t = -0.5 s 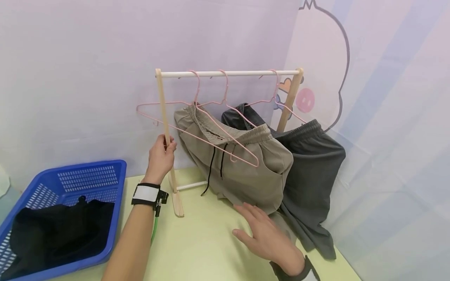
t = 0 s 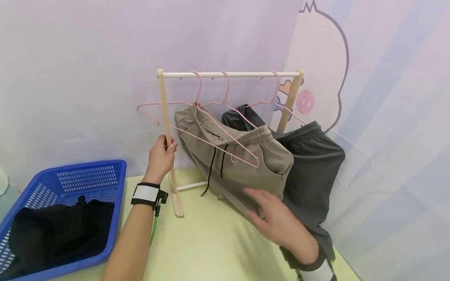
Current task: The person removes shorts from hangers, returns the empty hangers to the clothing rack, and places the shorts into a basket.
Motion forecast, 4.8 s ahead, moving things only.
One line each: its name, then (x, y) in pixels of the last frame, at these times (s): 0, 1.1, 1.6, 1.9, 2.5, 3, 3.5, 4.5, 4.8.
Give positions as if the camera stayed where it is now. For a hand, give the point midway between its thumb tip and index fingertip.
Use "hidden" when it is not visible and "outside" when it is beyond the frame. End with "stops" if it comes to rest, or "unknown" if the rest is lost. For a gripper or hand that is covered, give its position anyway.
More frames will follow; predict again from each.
khaki shorts: (240, 166) (237, 170) (248, 168) (258, 177) (263, 194) (264, 212) (266, 222) (223, 211) (203, 215)
pink wire hanger: (225, 112) (226, 113) (246, 103) (260, 113) (269, 145) (270, 173) (272, 186) (226, 166) (210, 158)
left hand: (178, 141) (178, 142) (178, 142) (178, 142) (178, 142) (178, 142) (178, 142) (161, 173) (138, 180)
right hand: (248, 199) (267, 144) (288, 139) (306, 153) (310, 180) (317, 208) (322, 218) (290, 191) (278, 179)

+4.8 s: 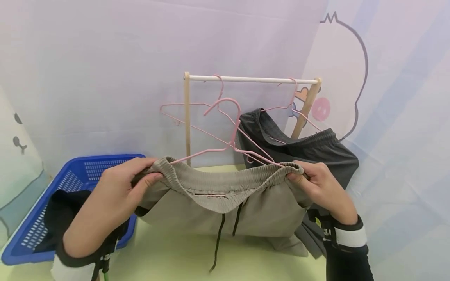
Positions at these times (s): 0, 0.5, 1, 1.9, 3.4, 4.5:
khaki shorts: (221, 207) (189, 221) (189, 228) (192, 229) (195, 228) (186, 230)
pink wire hanger: (231, 156) (192, 152) (186, 163) (189, 166) (185, 173) (184, 173)
left hand: (167, 171) (120, 168) (122, 178) (131, 178) (175, 167) (175, 168)
right hand: (291, 180) (256, 172) (247, 175) (249, 176) (262, 186) (257, 224)

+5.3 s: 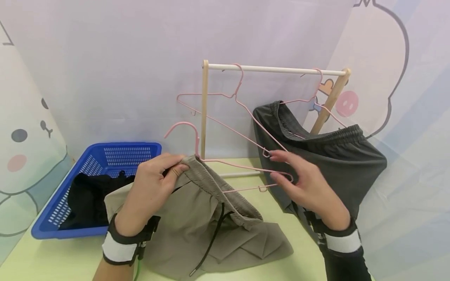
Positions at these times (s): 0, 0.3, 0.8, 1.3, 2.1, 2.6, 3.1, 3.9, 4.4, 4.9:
khaki shorts: (197, 226) (196, 228) (198, 229) (203, 228) stops
pink wire hanger: (200, 168) (200, 169) (203, 170) (233, 167) (298, 166) (348, 131) (362, 106) (283, 104) (281, 111) (281, 111)
left hand: (192, 163) (191, 165) (195, 167) (186, 168) (175, 173) (178, 175) (179, 176) stops
right hand: (275, 166) (266, 184) (273, 183) (301, 180) (356, 194) (399, 186) (419, 164) (328, 136) (323, 143) (325, 145)

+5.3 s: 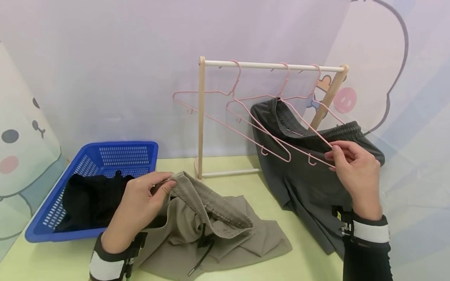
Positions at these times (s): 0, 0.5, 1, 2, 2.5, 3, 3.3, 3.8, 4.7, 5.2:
left hand: (179, 180) (187, 192) (186, 191) (125, 182) (79, 181) (38, 190) (49, 199) (46, 204) stops
right hand: (333, 145) (331, 146) (332, 147) (335, 144) (322, 162) (213, 205) (181, 232) (187, 234) (206, 230) (215, 211)

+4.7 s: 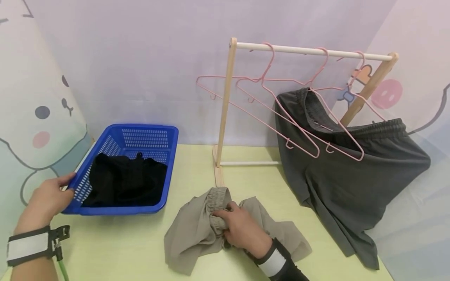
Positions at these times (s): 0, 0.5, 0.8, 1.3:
khaki shorts: (221, 231) (218, 229) (206, 182) (130, 98)
right hand: (223, 221) (233, 203) (238, 155) (181, 76)

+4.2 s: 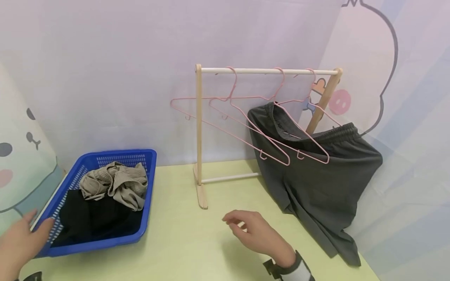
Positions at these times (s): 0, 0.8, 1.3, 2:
right hand: (229, 221) (272, 215) (285, 222) (359, 130)

